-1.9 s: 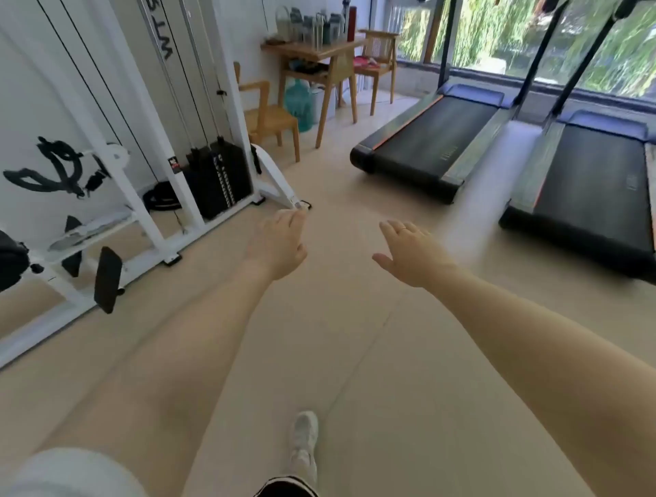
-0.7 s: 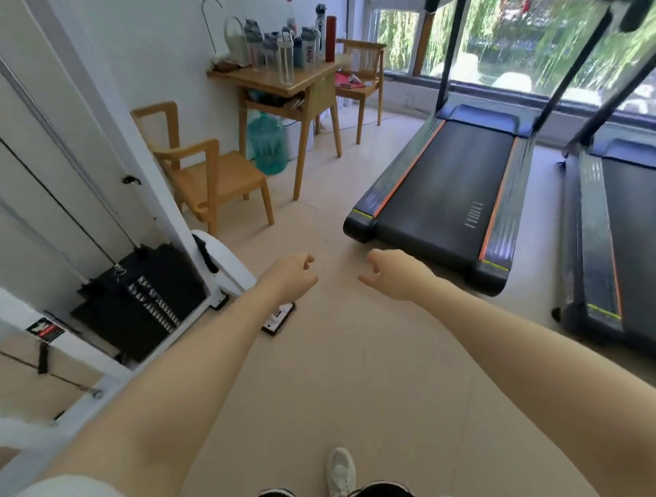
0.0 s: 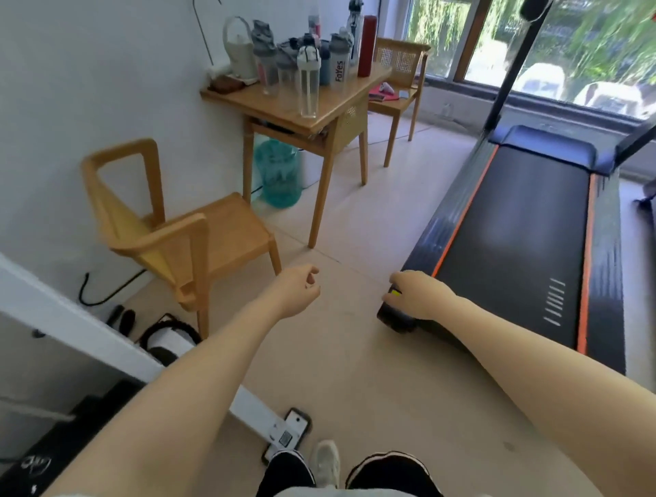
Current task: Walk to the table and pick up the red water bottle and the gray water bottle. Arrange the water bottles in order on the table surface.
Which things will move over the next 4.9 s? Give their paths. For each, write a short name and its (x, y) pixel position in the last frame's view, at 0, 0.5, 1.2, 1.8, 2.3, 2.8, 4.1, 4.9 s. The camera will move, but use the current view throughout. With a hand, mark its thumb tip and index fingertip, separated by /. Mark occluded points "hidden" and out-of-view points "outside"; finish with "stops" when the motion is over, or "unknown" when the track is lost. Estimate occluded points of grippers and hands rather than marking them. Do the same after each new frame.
red thermos bottle: (366, 46) (366, 46) (366, 46) (366, 46) (366, 46) (367, 41) outside outside
tall gray bottle with strap: (354, 31) (354, 31) (354, 31) (354, 31) (354, 31) (353, 29) outside outside
left hand: (318, 282)/(318, 268) (331, 149)/(332, 142) (370, 61)/(373, 59) (383, 0)/outside outside/(356, 1) (381, 26)/(365, 15) outside outside
right hand: (382, 293)/(391, 285) (361, 169)/(369, 167) (375, 84)/(382, 87) (388, 36)/(391, 36) (367, 1)/(366, 1) (356, 8)/(355, 4) outside outside

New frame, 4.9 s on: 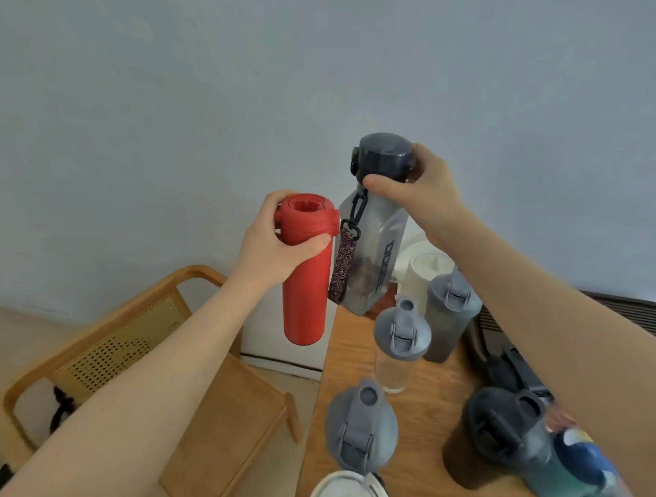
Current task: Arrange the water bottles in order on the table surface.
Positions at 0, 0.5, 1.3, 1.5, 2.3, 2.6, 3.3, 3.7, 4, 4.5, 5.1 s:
red thermos bottle: (306, 268) (296, 286) (320, 300) (341, 313) (375, 343) (371, 342) (381, 298) (389, 291) stops
tall gray bottle with strap: (371, 225) (341, 284) (352, 258) (352, 258) (352, 258) (351, 288) (349, 288) (354, 290) (355, 291) (359, 269) (359, 269)
smoky gray shaker bottle: (449, 316) (449, 316) (449, 316) (449, 316) (449, 316) (449, 316) (449, 316) (442, 308) (428, 309) (437, 301) (437, 301)
clear shaker with gray lid and red print: (399, 346) (399, 346) (390, 345) (393, 354) (425, 395) (425, 395) (425, 395) (425, 395) (425, 395) (425, 395) (421, 389)
left hand: (328, 236)/(304, 194) (305, 279)/(303, 238) (331, 295)/(334, 254) (353, 309)/(350, 267) (372, 326)/(388, 289) (368, 277)/(387, 238) (371, 270)/(376, 241) (375, 270)/(379, 240) (375, 270)/(379, 242) (380, 285)/(389, 247) (357, 448)/(380, 411)
right hand: (362, 178)/(379, 154) (343, 272)/(351, 250) (365, 337)/(398, 290) (372, 349)/(398, 295) (370, 333)/(394, 290) (363, 334)/(376, 293) (374, 285)/(392, 257) (423, 278)/(468, 258) (416, 287)/(451, 267) (429, 288)/(467, 265) (418, 420)/(414, 348)

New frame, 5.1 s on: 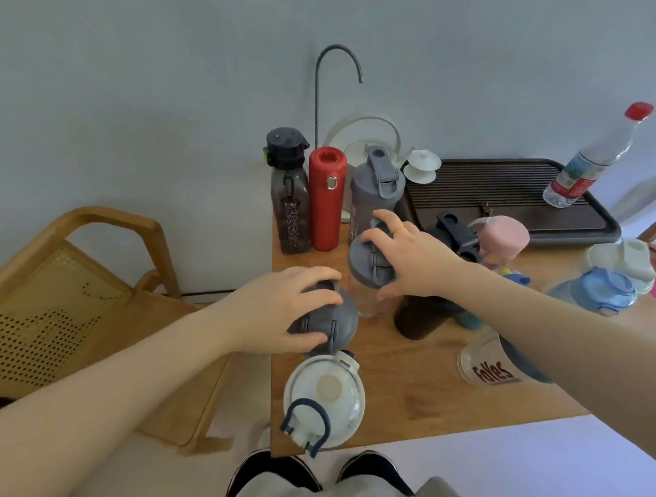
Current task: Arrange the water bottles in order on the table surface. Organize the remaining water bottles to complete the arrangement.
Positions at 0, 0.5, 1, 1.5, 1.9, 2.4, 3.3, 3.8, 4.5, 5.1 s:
clear shaker with gray lid and red print: (372, 272) (360, 259) (333, 241) (334, 236) (340, 232) stops
clear shaker with gray lid: (326, 320) (320, 306) (287, 238) (286, 236) (284, 227) stops
tall black shaker bottle: (425, 313) (425, 313) (425, 313) (425, 313) (425, 313) (422, 292) (397, 258) (395, 245) stops
short black shaker bottle: (454, 239) (454, 239) (454, 239) (454, 239) (454, 239) (454, 239) (448, 266) (451, 293) stops
clear bottle with white lid and navy loop: (324, 402) (324, 402) (324, 402) (324, 402) (324, 402) (324, 402) (324, 402) (324, 402) (327, 389) (303, 313)
left hand: (325, 336)/(340, 297) (321, 328)/(329, 262) (280, 249)/(301, 208) (290, 253)/(299, 217) (301, 248)/(311, 191) (413, 301)/(428, 232) (416, 268)/(419, 208) (398, 250)/(407, 202) (306, 323)/(323, 297) (314, 326)/(297, 237)
right hand: (375, 296)/(362, 233) (368, 277)/(352, 224) (331, 255)/(321, 198) (325, 249)/(334, 182) (370, 236)/(384, 199) (418, 297)/(423, 239) (432, 250)/(425, 222) (420, 279)/(406, 252) (316, 415)/(309, 332) (294, 336)/(287, 250)

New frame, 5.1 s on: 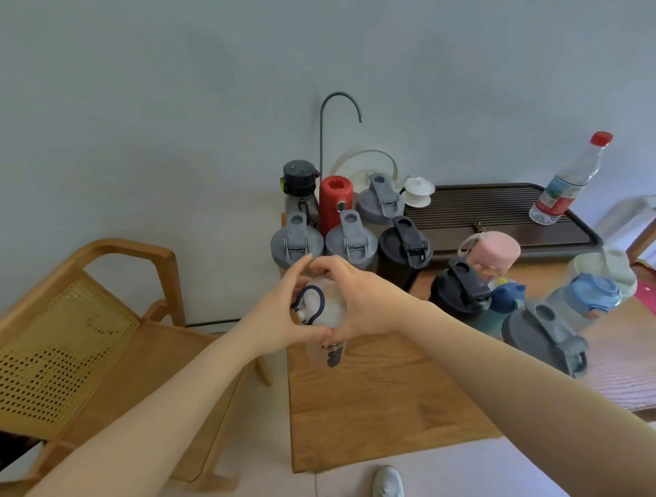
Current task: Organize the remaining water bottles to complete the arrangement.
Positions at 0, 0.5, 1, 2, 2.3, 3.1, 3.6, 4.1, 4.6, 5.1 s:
short black shaker bottle: (458, 292) (458, 292) (458, 292) (439, 316) (465, 314) (423, 320) (382, 313) (378, 314) (383, 296) (383, 296)
clear bottle with white lid and navy loop: (323, 320) (322, 307) (309, 291) (304, 289) stops
FoYes shaker with gray lid: (541, 338) (541, 338) (541, 338) (541, 338) (541, 338) (480, 337) (432, 309) (418, 304) (426, 294) (426, 294)
small teal bottle with blue lid: (499, 304) (499, 304) (499, 304) (499, 304) (499, 304) (499, 304) (499, 304) (499, 304) (488, 305) (496, 325)
left hand: (335, 329)/(317, 251) (326, 306)/(319, 257) (319, 300)/(294, 253) (441, 350)/(426, 282) (472, 346)/(453, 270) (428, 344)/(408, 271) (376, 326)/(394, 280) (389, 320)/(398, 268) (435, 292)/(429, 265) (539, 276)/(521, 254)
right hand: (318, 339)/(308, 263) (321, 334)/(337, 268) (325, 303)/(322, 283) (418, 312)/(435, 287) (457, 305)/(450, 290) (489, 359)/(467, 279) (428, 320)/(428, 250) (408, 316)/(421, 251) (490, 301)/(508, 272) (505, 326)/(496, 286)

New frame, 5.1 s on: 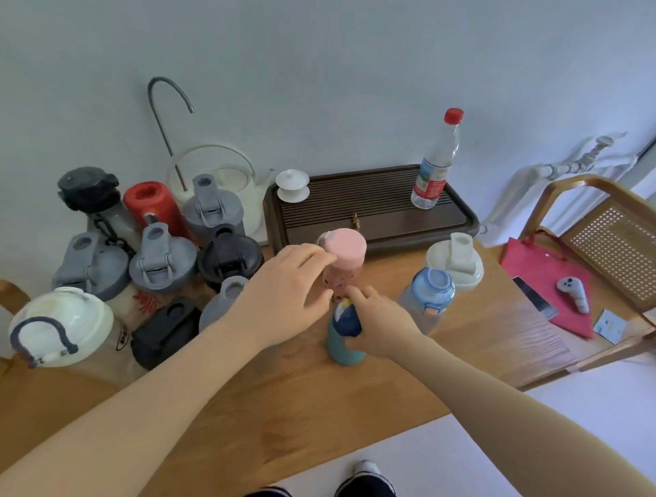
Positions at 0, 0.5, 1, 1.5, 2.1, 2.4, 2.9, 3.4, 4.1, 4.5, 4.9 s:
small teal bottle with blue lid: (347, 333) (362, 348) (362, 348) (362, 348) (362, 348) (362, 348) (362, 348) (362, 348) (362, 348) (375, 353) (343, 338)
pink-lidded bottle: (342, 260) (354, 263) (349, 281) (350, 285) (343, 286) (370, 262) (368, 271) (358, 265) (342, 253) stops
frosted shaker with white lid: (454, 261) (454, 261) (430, 250) (375, 198) (308, 211) (319, 254) (325, 273) (312, 275) (292, 259) stops
light blue translucent bottle: (425, 300) (425, 300) (425, 300) (425, 300) (425, 300) (425, 300) (425, 300) (425, 300) (425, 300) (418, 309) (381, 313)
left hand: (331, 291)/(331, 262) (369, 264)/(360, 220) (362, 286)/(343, 242) (389, 226)/(352, 165) (332, 228)/(292, 172) (343, 252)/(299, 216) (345, 274)/(309, 218) (320, 290)/(309, 225) (344, 265)/(334, 221) (393, 365)/(382, 320) (339, 331)/(347, 298)
right hand: (347, 337)/(343, 290) (429, 247)/(429, 227) (411, 255)/(420, 217) (353, 192)/(364, 140) (337, 301)/(320, 256) (372, 277)/(357, 233) (377, 280)/(343, 249) (352, 272)/(346, 231) (377, 272)/(363, 222) (423, 318)/(400, 273) (385, 317)/(361, 278)

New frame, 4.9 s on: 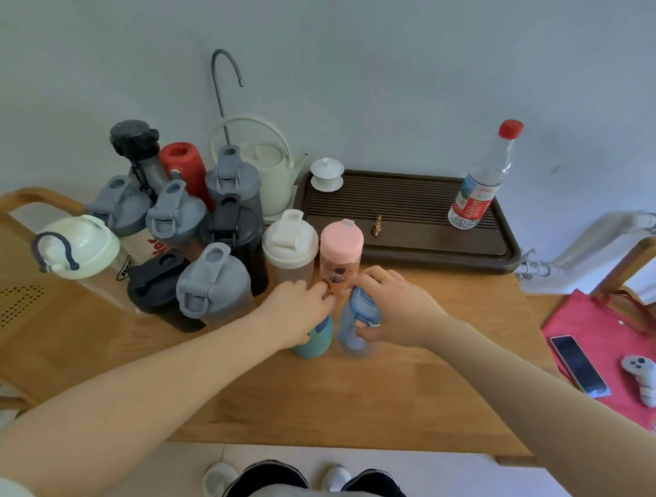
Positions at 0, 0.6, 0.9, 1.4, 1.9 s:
FoYes shaker with gray lid: (215, 287) (215, 287) (215, 287) (185, 288) (189, 299)
small teal bottle with blue lid: (314, 333) (292, 307) (275, 297) stops
light blue translucent bottle: (360, 321) (336, 301) (346, 293) stops
left hand: (309, 325)/(328, 295) (261, 326)/(284, 281) (192, 345)/(217, 263) (111, 294)/(93, 208) (83, 281)/(76, 238)
right hand: (354, 325)/(343, 278) (326, 309)/(319, 258) (253, 317)/(255, 268) (173, 311)/(179, 239) (179, 309)/(219, 261)

